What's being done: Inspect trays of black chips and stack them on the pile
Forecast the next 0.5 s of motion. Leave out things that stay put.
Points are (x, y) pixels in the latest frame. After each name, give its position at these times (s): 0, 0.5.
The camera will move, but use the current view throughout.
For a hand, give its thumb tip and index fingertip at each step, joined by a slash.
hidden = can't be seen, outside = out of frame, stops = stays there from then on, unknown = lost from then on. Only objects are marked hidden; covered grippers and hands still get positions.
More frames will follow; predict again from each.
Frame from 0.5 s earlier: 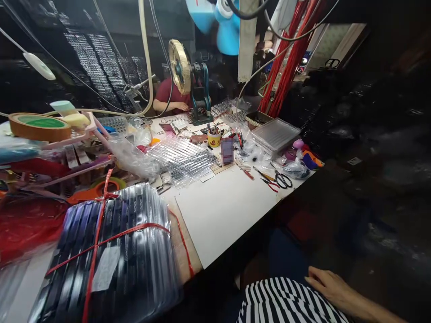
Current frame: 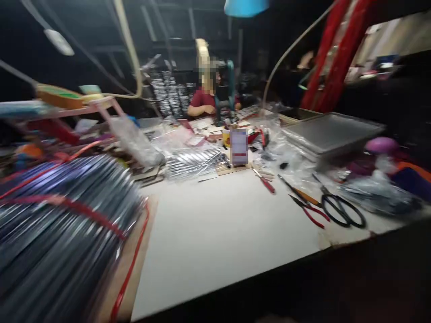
red tying string: (64, 203) (119, 197)

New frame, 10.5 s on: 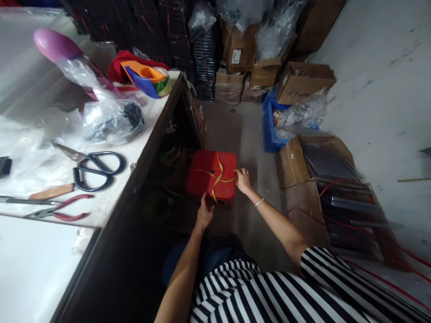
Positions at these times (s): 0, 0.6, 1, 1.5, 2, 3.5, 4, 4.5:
left hand: (213, 207)/(206, 193) (197, 213)/(192, 203) outside unknown
right hand: (233, 177)/(234, 171) (233, 168)/(234, 167) unknown

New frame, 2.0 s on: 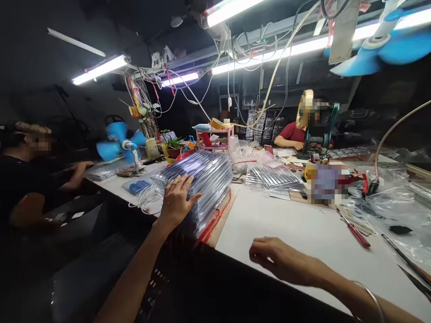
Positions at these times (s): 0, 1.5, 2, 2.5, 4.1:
clear plastic tray with white label: (191, 169) hidden (284, 229) (283, 228) (202, 176)

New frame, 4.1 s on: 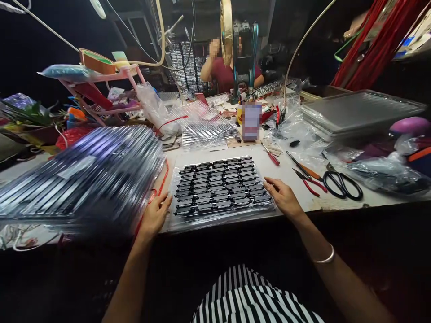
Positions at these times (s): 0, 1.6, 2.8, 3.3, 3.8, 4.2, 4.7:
clear plastic tray with white label: (79, 167) (67, 172) (66, 165) (66, 165) hidden hidden hidden
clear tray of black chips: (219, 187) (230, 194) (220, 185) (180, 166) (63, 185) (65, 175) (65, 175)
empty clear plastic tray: hidden hidden hidden (204, 205) (204, 205) (208, 195) (223, 190)
clear tray of black chips: hidden hidden hidden (204, 211) (204, 211) (204, 211) (223, 195)
left hand: (172, 196)/(171, 194) outside/(14, 200) (174, 189)/(176, 182) (37, 206)/(47, 180) outside (78, 258)/(78, 246) (179, 196)/(176, 186)

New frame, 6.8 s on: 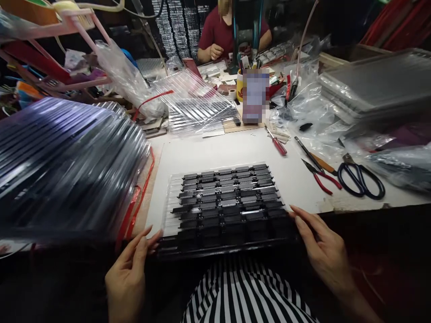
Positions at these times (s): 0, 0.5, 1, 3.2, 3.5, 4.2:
clear tray of black chips: (228, 208) (230, 231) (218, 207) (224, 192) (232, 199) (233, 202)
left hand: (147, 237)/(148, 227) (147, 226)/(160, 216) (59, 179)/(117, 159) (153, 200)/(162, 187) unknown
right hand: (295, 220)/(289, 207) (290, 206)/(282, 198) (291, 192)/(284, 195) (265, 176)/(257, 175) (269, 175)/(253, 174) (272, 178)/(258, 175)

